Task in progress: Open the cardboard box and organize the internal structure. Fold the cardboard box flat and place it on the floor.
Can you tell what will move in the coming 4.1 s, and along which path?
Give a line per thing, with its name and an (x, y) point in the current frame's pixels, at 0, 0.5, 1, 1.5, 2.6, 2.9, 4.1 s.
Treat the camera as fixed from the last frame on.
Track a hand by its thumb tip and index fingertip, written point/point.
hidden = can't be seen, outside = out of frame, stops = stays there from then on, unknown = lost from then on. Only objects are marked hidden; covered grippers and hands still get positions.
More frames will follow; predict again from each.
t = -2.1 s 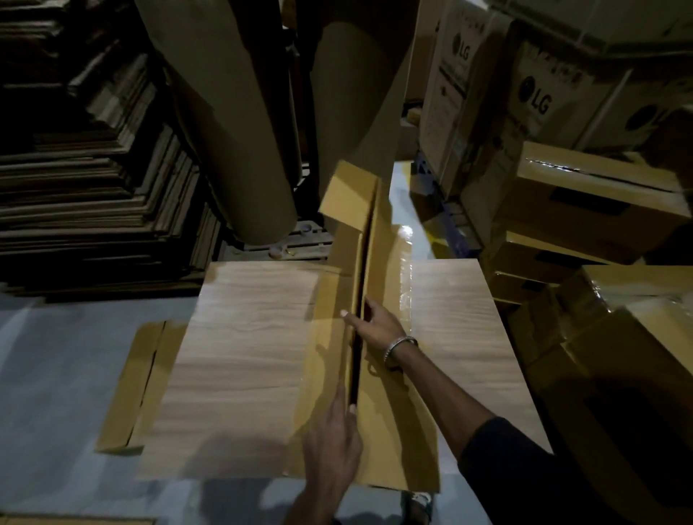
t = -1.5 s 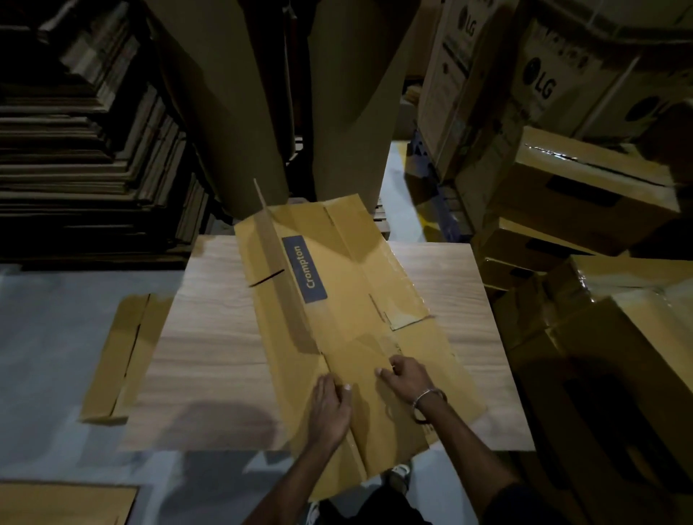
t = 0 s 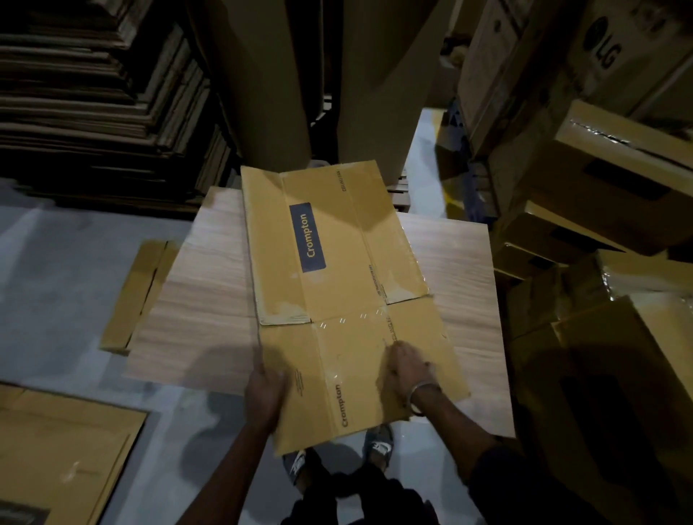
brown Crompton cardboard box: (341, 298) (310, 312) (272, 321) (165, 329) outside outside (47, 481)
left hand: (288, 368)/(272, 361) (276, 395)/(260, 405) (215, 416)/(211, 428) (18, 513)/(32, 510) outside outside outside
right hand: (387, 372)/(393, 347) (405, 363)/(438, 353) (379, 369)/(385, 354) (263, 361)/(266, 350) (4, 423)/(19, 413) outside (85, 440)/(95, 424)

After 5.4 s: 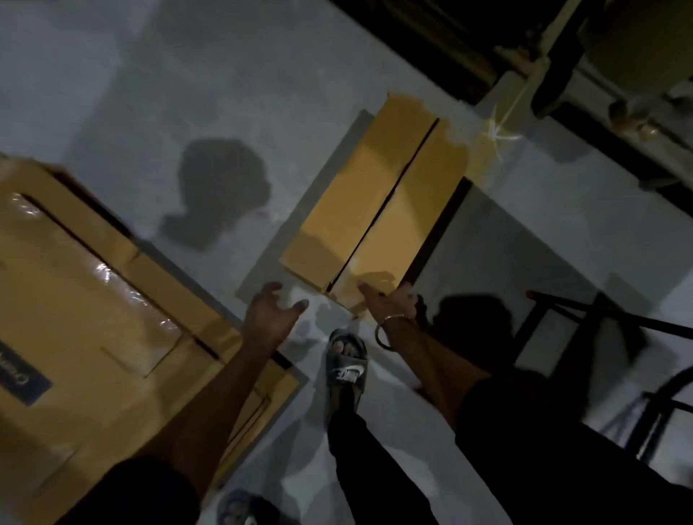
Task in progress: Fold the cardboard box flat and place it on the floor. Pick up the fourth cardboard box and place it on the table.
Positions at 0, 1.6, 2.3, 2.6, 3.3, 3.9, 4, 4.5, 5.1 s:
brown Crompton cardboard box: (379, 206) (381, 211) (381, 226) (380, 234) (478, 157) outside outside outside outside
left hand: (309, 303)/(283, 293) (329, 272)/(285, 243) unknown
right hand: (362, 282)/(410, 287) (363, 268)/(410, 280) unknown

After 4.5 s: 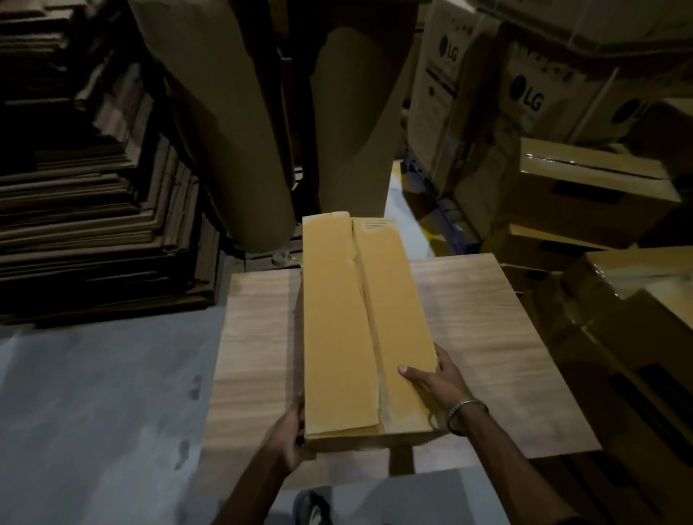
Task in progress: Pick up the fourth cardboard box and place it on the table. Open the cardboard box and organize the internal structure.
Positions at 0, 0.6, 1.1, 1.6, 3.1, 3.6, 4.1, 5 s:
brown Crompton cardboard box: (365, 330) (360, 321) (366, 307) (368, 314) (332, 329) (341, 328) (331, 325) (378, 327)
left hand: (311, 395)/(327, 411) (302, 338)/(306, 345) (373, 338)/(313, 316) (352, 324)/(326, 326) (300, 341)/(276, 326) (298, 339)/(287, 317) (365, 330)/(352, 326) (476, 339)/(443, 315)
right hand: (399, 370)/(419, 345) (379, 343)/(421, 313) (365, 317)/(402, 282) (352, 311)/(357, 281) (300, 294)/(279, 278) (300, 283)/(285, 264) (364, 309)/(384, 283) (475, 291)/(466, 303)

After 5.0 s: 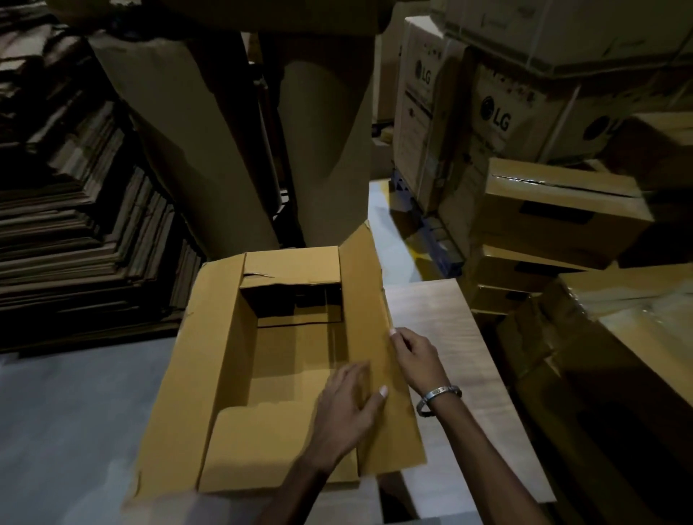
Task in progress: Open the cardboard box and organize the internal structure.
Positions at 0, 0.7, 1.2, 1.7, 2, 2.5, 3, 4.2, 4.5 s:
brown Crompton cardboard box: (287, 373) (287, 371) (283, 362) (285, 357) (288, 343) (285, 313) (289, 329) (276, 366) (268, 401)
left hand: (386, 387)/(363, 358) (371, 415)/(356, 380) (360, 341)/(351, 332) (332, 320)/(328, 317) (276, 299)/(274, 285) (266, 259)/(264, 233) (260, 253)/(264, 253) (257, 382)/(251, 407) (228, 464)/(219, 496)
right hand: (394, 331)/(387, 343) (346, 365)/(368, 385) (338, 306)/(357, 303) (335, 294)/(346, 265) (325, 280)/(319, 255) (323, 222)/(321, 193) (309, 250)/(307, 248) (294, 377)/(306, 388) (297, 448)/(307, 441)

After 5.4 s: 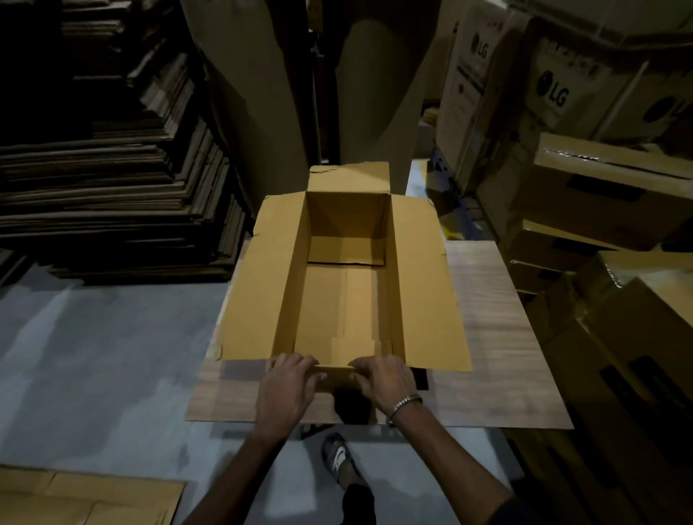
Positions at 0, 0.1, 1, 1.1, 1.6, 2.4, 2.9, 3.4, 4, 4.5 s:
brown Crompton cardboard box: (343, 287) (343, 286) (345, 290) (345, 289) (342, 281) (389, 274) (435, 276) (435, 274) (406, 271) (424, 283)
left hand: (322, 373)/(316, 369) (323, 370)/(316, 369) (296, 343)/(264, 324) (295, 345)/(279, 326) (300, 331)/(291, 313) (396, 319)/(336, 290) (465, 322)/(388, 277) (440, 296)/(396, 285) (481, 306)/(424, 270) (494, 362)/(472, 330)
right hand: (356, 374)/(351, 363) (358, 372)/(353, 362) (367, 385)/(409, 313) (367, 382)/(412, 315) (380, 382)/(404, 322) (434, 404)/(446, 363) (471, 355)/(471, 358) (489, 282)/(497, 289) (489, 288)/(473, 301) (517, 310)/(488, 324)

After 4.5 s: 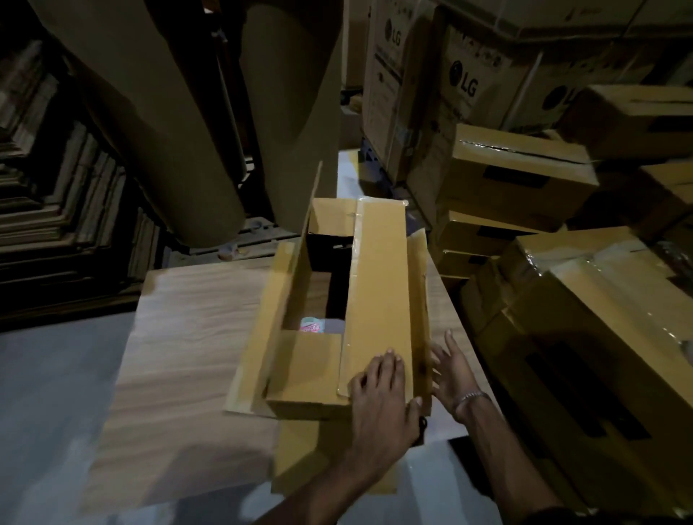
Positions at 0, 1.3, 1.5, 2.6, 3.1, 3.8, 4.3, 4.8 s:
brown Crompton cardboard box: (346, 314) (324, 317) (324, 311) (342, 298) (347, 291) (348, 289) (352, 289) (360, 301)
left hand: (424, 397)/(401, 359) (276, 355)/(248, 340) (273, 350)/(253, 342) (281, 322)/(263, 336) (286, 313)/(267, 323) (289, 316)/(267, 317) (361, 333)/(347, 328) (432, 318)/(426, 310)
right hand: (444, 329)/(420, 342) (344, 338)/(354, 313) (323, 318)/(323, 285) (298, 297)/(280, 288) (303, 239)/(287, 224) (304, 251)/(288, 226) (341, 298)/(341, 271) (422, 264)/(428, 232)

